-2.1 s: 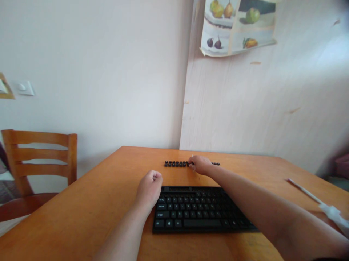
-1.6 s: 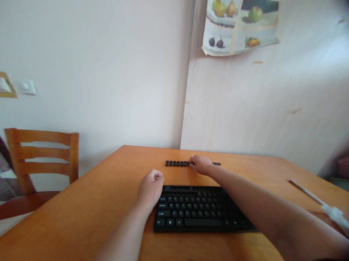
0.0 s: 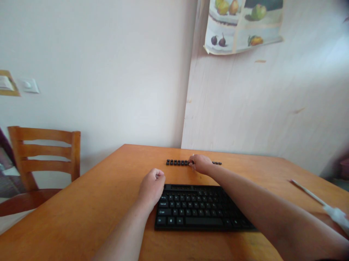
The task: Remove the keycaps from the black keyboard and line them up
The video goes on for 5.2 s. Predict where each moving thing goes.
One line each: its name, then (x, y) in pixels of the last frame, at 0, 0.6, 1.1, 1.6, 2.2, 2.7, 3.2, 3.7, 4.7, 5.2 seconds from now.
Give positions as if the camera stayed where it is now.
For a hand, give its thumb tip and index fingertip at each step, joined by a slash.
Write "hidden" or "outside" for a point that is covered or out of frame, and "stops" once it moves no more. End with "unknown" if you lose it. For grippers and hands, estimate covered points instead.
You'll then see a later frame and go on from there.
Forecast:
wire keycap puller: (194, 162) (194, 161) (222, 154) (274, 173) (270, 180) (267, 179) (265, 179) (262, 178) (266, 181) (262, 180)
right hand: (191, 164)/(190, 163) (191, 164)/(190, 163) (211, 154)/(210, 156) (259, 166)/(259, 171) (257, 176)/(257, 178) (254, 173)/(254, 177) (254, 172)/(253, 176) (252, 172)/(250, 177) (254, 173)/(251, 177) (252, 175)/(250, 178)

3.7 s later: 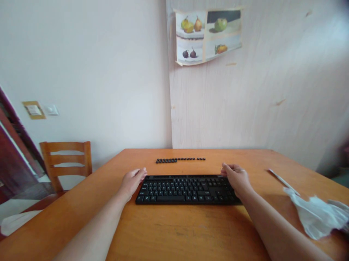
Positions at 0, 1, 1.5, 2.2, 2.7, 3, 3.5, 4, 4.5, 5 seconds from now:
wire keycap puller: (231, 169) (233, 171) (232, 171) (234, 170) (242, 165) (243, 162) (214, 160) (184, 165) (182, 170) (179, 172)
left hand: (147, 169)/(148, 174) (146, 170)/(148, 176) (147, 169)/(148, 174) (148, 167)/(149, 173) (148, 168)/(149, 172) (148, 168)/(149, 172) (150, 165)/(151, 171) (153, 164)/(155, 171) (154, 165)/(156, 172) (161, 167)/(161, 173)
right hand: (223, 165)/(223, 169) (223, 165)/(224, 169) (223, 167)/(224, 170) (225, 167)/(226, 170) (233, 159)/(232, 166) (232, 157)/(235, 160) (208, 157)/(209, 160) (178, 166)/(182, 171) (176, 170)/(180, 175) (174, 173)/(177, 176)

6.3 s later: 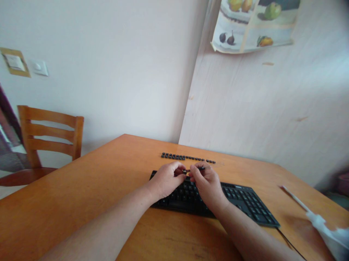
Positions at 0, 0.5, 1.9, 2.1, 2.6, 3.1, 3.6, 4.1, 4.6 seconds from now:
wire keycap puller: (198, 169) (197, 175) (194, 160) (193, 160) (192, 160) (192, 160) (192, 160) (193, 156) (206, 151)
black keycap: (184, 172) (181, 171) (189, 159) stops
left hand: (186, 176)/(187, 171) (182, 171)/(181, 165) (152, 158)/(152, 161) stops
right hand: (192, 166)/(193, 171) (188, 173)/(186, 168) (191, 160)/(190, 160) (190, 159)/(190, 160) (189, 160)/(190, 160) (189, 160)/(189, 160) (189, 159)/(189, 160) (189, 156)/(189, 155) (196, 151)/(199, 157)

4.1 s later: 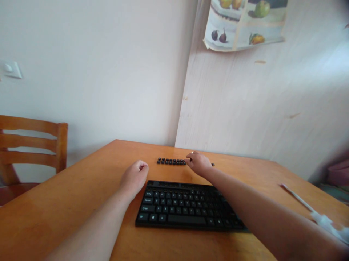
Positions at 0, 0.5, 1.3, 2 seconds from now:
wire keycap puller: (191, 160) (205, 155) (201, 180) (204, 181)
left hand: (147, 167)/(148, 169) (147, 167)/(148, 169) (147, 168)/(149, 169) (179, 178)/(181, 177)
right hand: (187, 160)/(187, 159) (195, 155)/(198, 161) (191, 179)/(197, 188) (194, 178)/(199, 187)

